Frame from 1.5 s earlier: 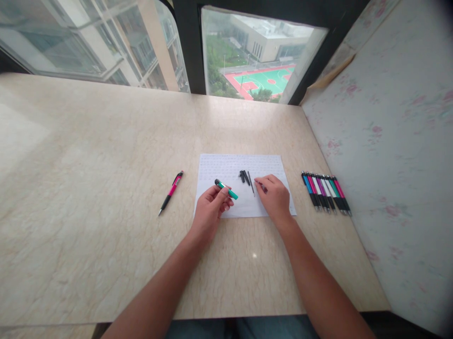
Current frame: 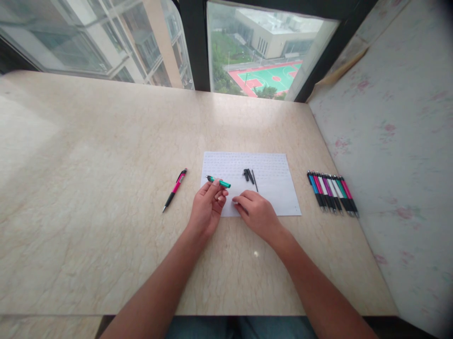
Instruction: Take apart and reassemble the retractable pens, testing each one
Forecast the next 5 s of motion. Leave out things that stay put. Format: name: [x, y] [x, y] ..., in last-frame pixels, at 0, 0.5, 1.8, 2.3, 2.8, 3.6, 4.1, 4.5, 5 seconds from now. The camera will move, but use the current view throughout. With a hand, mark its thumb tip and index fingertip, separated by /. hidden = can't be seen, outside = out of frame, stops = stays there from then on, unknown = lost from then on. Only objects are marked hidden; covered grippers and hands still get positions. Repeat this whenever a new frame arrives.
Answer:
small white click mechanism piece: [234, 202] [240, 194] hidden hidden hidden hidden hidden hidden hidden
thin ink refill: [255, 180] [255, 180] [255, 180] [259, 181] [262, 175] [258, 170] [244, 187] [243, 189] [243, 190]
right hand: [237, 205]/[232, 204] [246, 196]/[241, 193] [257, 190]/[260, 187] [265, 189]/[268, 192] [266, 184]/[264, 188] [268, 182]/[268, 178] [262, 191]/[259, 191] [258, 194]/[253, 189] [258, 191]/[253, 184]

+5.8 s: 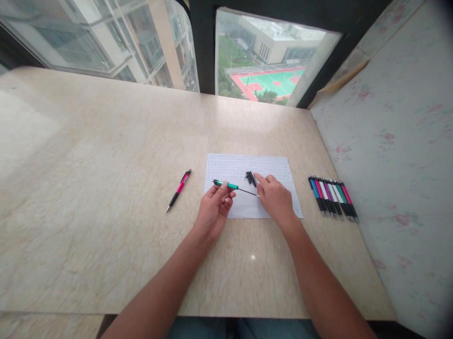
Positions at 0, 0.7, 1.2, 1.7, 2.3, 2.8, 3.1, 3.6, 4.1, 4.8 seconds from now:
green pen barrel: [226, 185] [226, 185] [225, 185] [216, 180] [219, 182] [225, 184] [222, 183] [222, 183] [214, 179] [224, 184]
thin ink refill: [248, 192] [247, 192] [246, 192] [239, 184] [242, 186] [245, 190] [244, 189] [245, 190] [237, 182] hidden
small metal spring: hidden hidden [259, 183] [258, 188] [255, 190] [252, 193] [253, 192] [254, 193] [246, 184] hidden
black lower pen barrel: [253, 179] [253, 179] [253, 179] [253, 179] [253, 179] [253, 179] [253, 179] [255, 178] [258, 187] [249, 187]
left hand: [229, 185]/[227, 187] [229, 184]/[228, 187] [227, 184]/[227, 186] [218, 181]/[219, 181] [223, 182]/[221, 182] [230, 185]/[229, 183] [226, 183]/[226, 184] [227, 183]/[225, 184] [218, 181]/[217, 180] [229, 185]/[227, 183]
right hand: [259, 185]/[255, 175] [259, 183]/[254, 177] [261, 184]/[261, 183] [260, 191]/[263, 192] [258, 193]/[259, 195] [254, 196]/[255, 198] [253, 198]/[252, 186] [260, 185]/[259, 183] [267, 187]/[264, 186] [259, 192]/[255, 189]

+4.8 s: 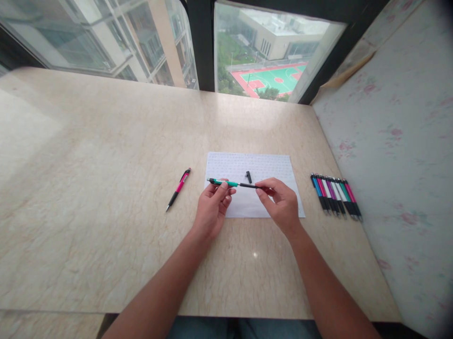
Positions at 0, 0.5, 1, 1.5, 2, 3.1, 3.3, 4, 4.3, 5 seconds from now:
left hand: [229, 183]/[226, 182] [230, 184]/[229, 184] [235, 186]/[233, 184] [234, 186]/[232, 184] [234, 186]/[231, 184] [234, 187]/[232, 184] [234, 187]/[233, 184] [237, 189]/[236, 185] [238, 190]/[236, 186] [229, 183]/[227, 183]
right hand: [259, 191]/[255, 187] [256, 191]/[254, 189] [261, 188]/[256, 198] [256, 193]/[256, 194] [255, 194]/[253, 190] [257, 193]/[256, 194] [258, 192]/[259, 199] [258, 187]/[259, 199] [259, 187]/[259, 203] [258, 182]/[258, 182]

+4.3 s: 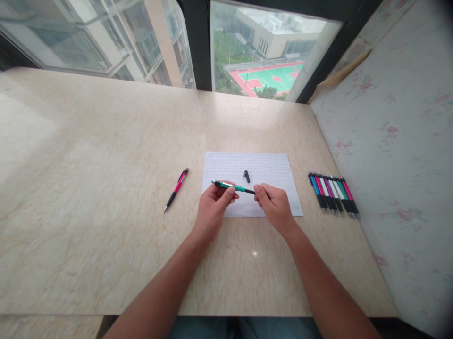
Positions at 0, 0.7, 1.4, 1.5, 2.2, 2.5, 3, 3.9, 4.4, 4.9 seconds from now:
green pen barrel: [229, 186] [220, 183] [214, 180] [215, 180] [218, 182] [223, 183] [221, 183] [215, 180] [218, 182] [219, 181]
black lower pen barrel: [251, 192] [243, 186] [237, 180] [239, 180] [239, 183] hidden hidden hidden hidden hidden
black rubber grip sleeve: [248, 176] [252, 174] [254, 182] [253, 183] [249, 184] [245, 187] [243, 185] [237, 181] [240, 183] [241, 184]
silver pen tip cone: [244, 175] [244, 175] [244, 175] [244, 175] [244, 175] [244, 175] [244, 175] [253, 182] stops
left hand: [236, 189]/[234, 185] [226, 183]/[225, 183] [221, 180]/[219, 181] [221, 180]/[220, 181] [226, 183]/[224, 182] [229, 184]/[227, 183] [226, 182]/[224, 183] [222, 180]/[220, 179] [226, 182]/[223, 181] [226, 183]/[224, 181]
right hand: [257, 186]/[257, 202] [256, 181]/[257, 181] [261, 185]/[260, 183] [260, 186]/[258, 184] [256, 187]/[254, 184] [249, 194]/[248, 182] [248, 179]/[242, 176] [258, 183]/[256, 181] [251, 187]/[251, 186] [253, 188]/[253, 182]

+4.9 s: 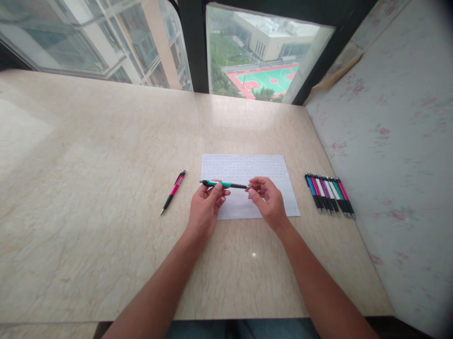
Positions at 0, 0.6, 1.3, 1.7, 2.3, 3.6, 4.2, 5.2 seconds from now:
green pen barrel: [216, 184] [217, 184] [220, 185] [221, 185] [254, 179] [262, 175] [266, 175] [303, 181]
black rubber grip sleeve: [238, 186] [239, 187] [241, 189] [240, 194] [247, 200] [249, 193] [252, 192] [284, 178]
silver pen tip cone: [248, 187] [248, 189] hidden hidden [244, 211] [244, 202] [246, 200] [275, 178]
left hand: [223, 185]/[221, 183] [225, 185]/[222, 183] [226, 186]/[223, 184] [228, 187]/[227, 186] [234, 190]/[235, 192] [231, 189]/[234, 194] [231, 189]/[234, 194] [244, 209]/[249, 208]
right hand: [250, 190]/[250, 184] [250, 190]/[249, 193] [252, 187]/[250, 201] [248, 193]/[244, 187] [251, 195]/[259, 166] [254, 188]/[271, 162] [258, 187]/[275, 163] [280, 169]/[281, 180]

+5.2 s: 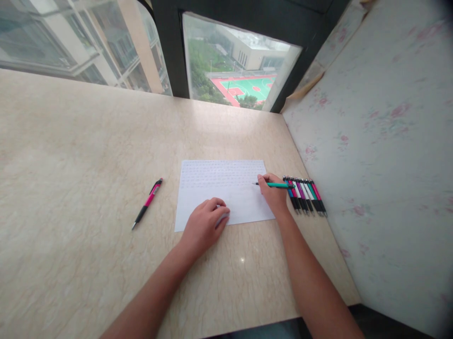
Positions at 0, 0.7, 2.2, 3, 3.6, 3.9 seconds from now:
green pen barrel: [281, 186] [278, 184] [276, 184] [253, 180] [252, 182] [254, 178]
black rubber grip sleeve: [263, 184] [262, 184] [255, 185] [246, 197] [244, 200] [250, 199]
silver pen tip cone: [255, 184] [255, 184] [245, 187] [242, 207] [240, 210] [249, 208]
right hand: [260, 175]/[261, 185] [260, 176]/[262, 187] [263, 181]/[268, 164] [254, 183]/[258, 169] [251, 186]/[256, 170] [253, 183]/[256, 168]

